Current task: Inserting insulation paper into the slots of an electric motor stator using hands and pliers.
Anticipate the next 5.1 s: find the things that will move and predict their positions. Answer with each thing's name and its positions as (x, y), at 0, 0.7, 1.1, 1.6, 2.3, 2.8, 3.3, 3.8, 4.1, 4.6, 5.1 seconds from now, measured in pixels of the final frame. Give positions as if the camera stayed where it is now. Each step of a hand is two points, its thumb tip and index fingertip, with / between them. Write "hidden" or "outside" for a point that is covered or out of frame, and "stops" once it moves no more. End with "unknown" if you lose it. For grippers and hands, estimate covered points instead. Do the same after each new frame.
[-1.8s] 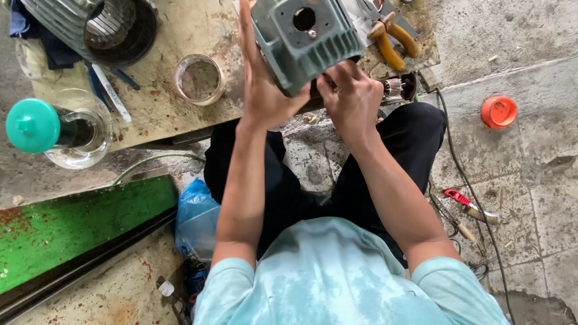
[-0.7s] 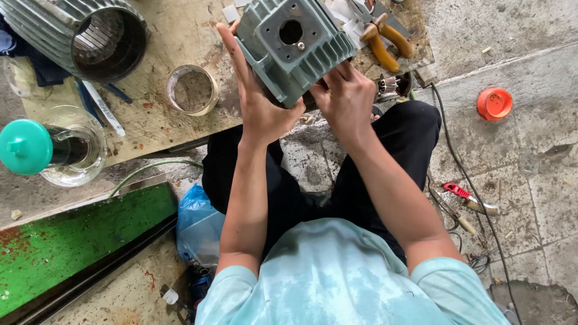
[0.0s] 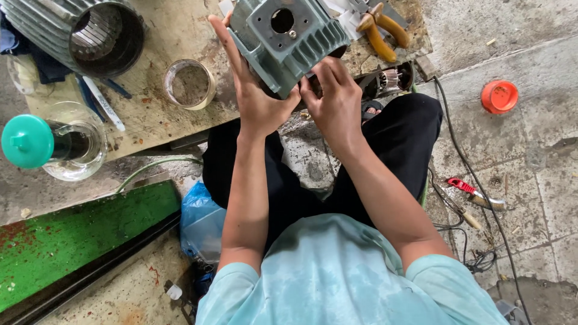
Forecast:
grey-green finned motor stator housing: (287, 36) (288, 37) (287, 34) (284, 30) (292, 25) (283, 33) (278, 40) (276, 42) (276, 44) (277, 45) (290, 50)
left hand: (302, 74)/(212, 28) (304, 77)/(216, 31) (302, 78)/(215, 26) (292, 79)/(211, 26) (284, 73)/(236, 5) (297, 85)/(221, 15) (244, 23)/(245, 28) (266, 8)/outside outside outside (209, 50)/(176, 1)
right hand: (306, 80)/(313, 68) (313, 66)/(316, 64) (312, 77)/(312, 58) (314, 85)/(323, 50) (311, 59)/(315, 58) (307, 57)/(312, 53) (306, 86)/(313, 62) (301, 86)/(300, 66) (299, 86)/(298, 66) (302, 87)/(300, 70) (337, 74)/(359, 56)

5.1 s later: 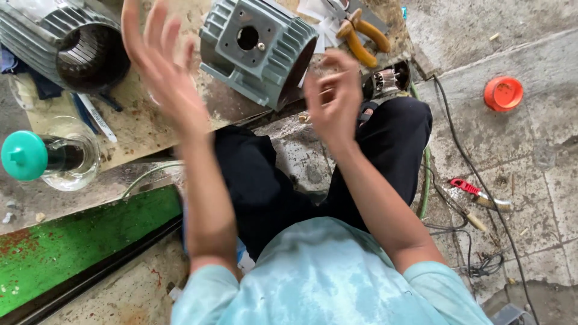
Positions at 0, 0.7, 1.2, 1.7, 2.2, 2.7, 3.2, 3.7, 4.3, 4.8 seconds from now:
grey-green finned motor stator housing: (257, 50) (257, 49) (240, 70) stops
white insulation paper strip: hidden (295, 89) (304, 113) (297, 133) (300, 137) (300, 138) (304, 141) (298, 140) (304, 141) (297, 132)
left hand: (164, 52)/(128, 7) (250, 79)/(207, 16) (283, 129)/(265, 112) (299, 136)/(295, 122) (291, 141)/(292, 133) (297, 146)/(296, 135) (297, 136)/(296, 132) (311, 139)/(304, 133) (300, 133)/(304, 134) (294, 133)/(291, 124)
right hand: (307, 72)/(327, 54) (292, 92)/(299, 84) (314, 113)/(320, 107) (313, 128)/(313, 125) (304, 134)/(307, 131) (305, 140)/(308, 133) (312, 140)/(315, 134) (313, 135)/(319, 130) (305, 130)/(310, 135) (309, 126)/(305, 128)

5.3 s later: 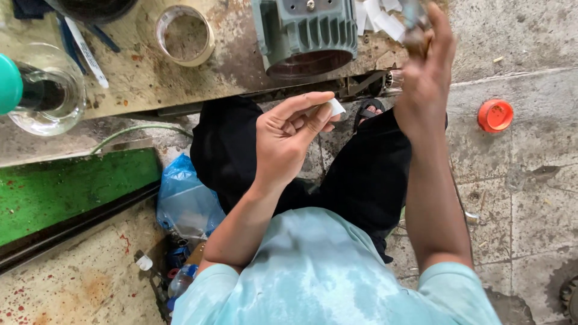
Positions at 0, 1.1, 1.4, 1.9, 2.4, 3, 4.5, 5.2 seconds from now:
yellow-handled pliers: (417, 34) (355, 127) (348, 121) (407, 102) (406, 125) (400, 129) (397, 132) (361, 125)
white insulation paper strip: (334, 107) (335, 103) (312, 97) (347, 119) (354, 122) (355, 119) hidden (342, 100)
left hand: (326, 114)/(329, 97) (334, 113)/(330, 95) (324, 105)/(321, 88) (350, 125)/(351, 97) (349, 125)/(353, 113) (348, 125)/(354, 117) (350, 117)/(350, 116) (339, 106)/(339, 87)
right hand: (412, 56)/(427, 8) (334, 140)/(338, 116) (329, 130)/(331, 103) (367, 108)/(359, 105) (357, 121)/(358, 119) (357, 114)/(362, 121) (352, 118)/(357, 123) (341, 140)/(335, 123)

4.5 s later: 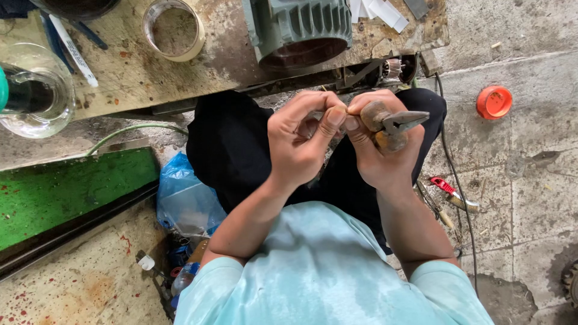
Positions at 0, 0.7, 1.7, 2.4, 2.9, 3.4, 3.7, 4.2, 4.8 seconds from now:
yellow-handled pliers: (391, 125) (356, 119) (391, 5) stops
white insulation paper strip: hidden (334, 94) (330, 97) (345, 102) (346, 94) (346, 87) (345, 95) (341, 103) (335, 99)
left hand: (342, 111)/(343, 110) (332, 100)/(331, 81) (321, 103)/(315, 63) (347, 104)/(347, 92) (345, 107)/(352, 100) (335, 95)/(330, 85) (339, 100)/(345, 86) (337, 108)/(340, 96) (334, 105)/(326, 86)
right hand: (346, 112)/(351, 117) (335, 135)/(329, 118) (351, 54)/(358, 31) (351, 93)/(359, 94) (357, 93)/(352, 96) (348, 88)/(350, 82) (349, 93)/(362, 74) (346, 98)/(351, 93) (350, 96)/(350, 95)

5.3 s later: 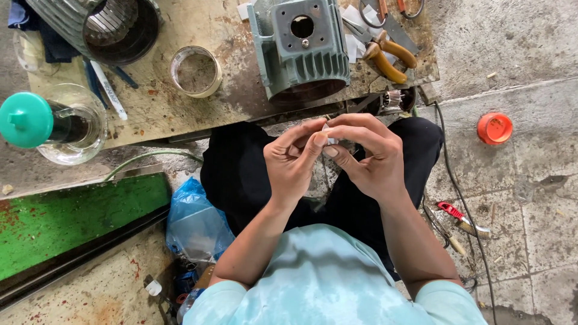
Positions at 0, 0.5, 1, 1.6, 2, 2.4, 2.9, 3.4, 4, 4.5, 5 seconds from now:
grey-green finned motor stator housing: (300, 47) (300, 47) (303, 37) (323, 35) (308, 40) (308, 41) (310, 42) (310, 46) (310, 48) (307, 48) (305, 49)
white insulation paper strip: (329, 135) (325, 133) (316, 95) hidden hidden hidden hidden hidden hidden hidden hidden
left hand: (327, 136)/(323, 121) (317, 135)/(316, 125) (312, 77)/outside (348, 83)/(283, 10) (311, 90)/(261, 20) (311, 90)/(261, 20) (311, 89)/(261, 24) (310, 94)/(262, 23) (301, 95)/(262, 22) (295, 96)/(256, 18) (294, 97)/(253, 18)
right hand: (324, 143)/(325, 130) (323, 143)/(329, 128) (323, 102)/(321, 93) (340, 84)/(332, 78) (319, 77)/(318, 71) (323, 72)/(325, 68) (318, 80)/(322, 71) (317, 82)/(324, 78) (316, 83)/(320, 76) (316, 71)/(328, 66) (314, 67)/(324, 72)

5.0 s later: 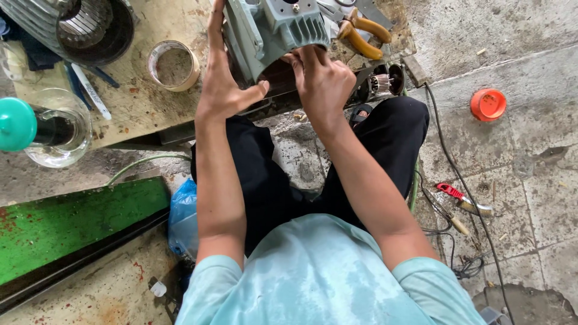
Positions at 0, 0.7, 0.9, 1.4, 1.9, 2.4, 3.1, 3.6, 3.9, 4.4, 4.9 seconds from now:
grey-green finned motor stator housing: (275, 30) (284, 38) (289, 33) (281, 32) (281, 32) (267, 27) (267, 24) (275, 22) (279, 23) (289, 22) (289, 22)
white insulation paper strip: hidden hidden hidden hidden hidden hidden (327, 25) (332, 72) (329, 81) (330, 79) (326, 111)
left hand: (273, 80)/(220, 3) (320, 131)/(301, 91) (277, 71)/(205, 44) (282, 70)/(236, 23) (278, 69)/(232, 27) (316, 99)/(235, 63) outside (283, 60)/(268, 14) (281, 58)/(275, 29) (297, 68)/(294, 54) (323, 110)/(325, 99)
right hand: (292, 51)/(302, 54) (335, 4)/outside outside/(319, 11) (314, 66)/(320, 8) (316, 63)/(320, 4) (307, 26)/outside (323, 54)/(326, 31) (343, 71)/(350, 67) (337, 96)/(343, 70) (343, 82)/(353, 70) (338, 108)/(335, 107)

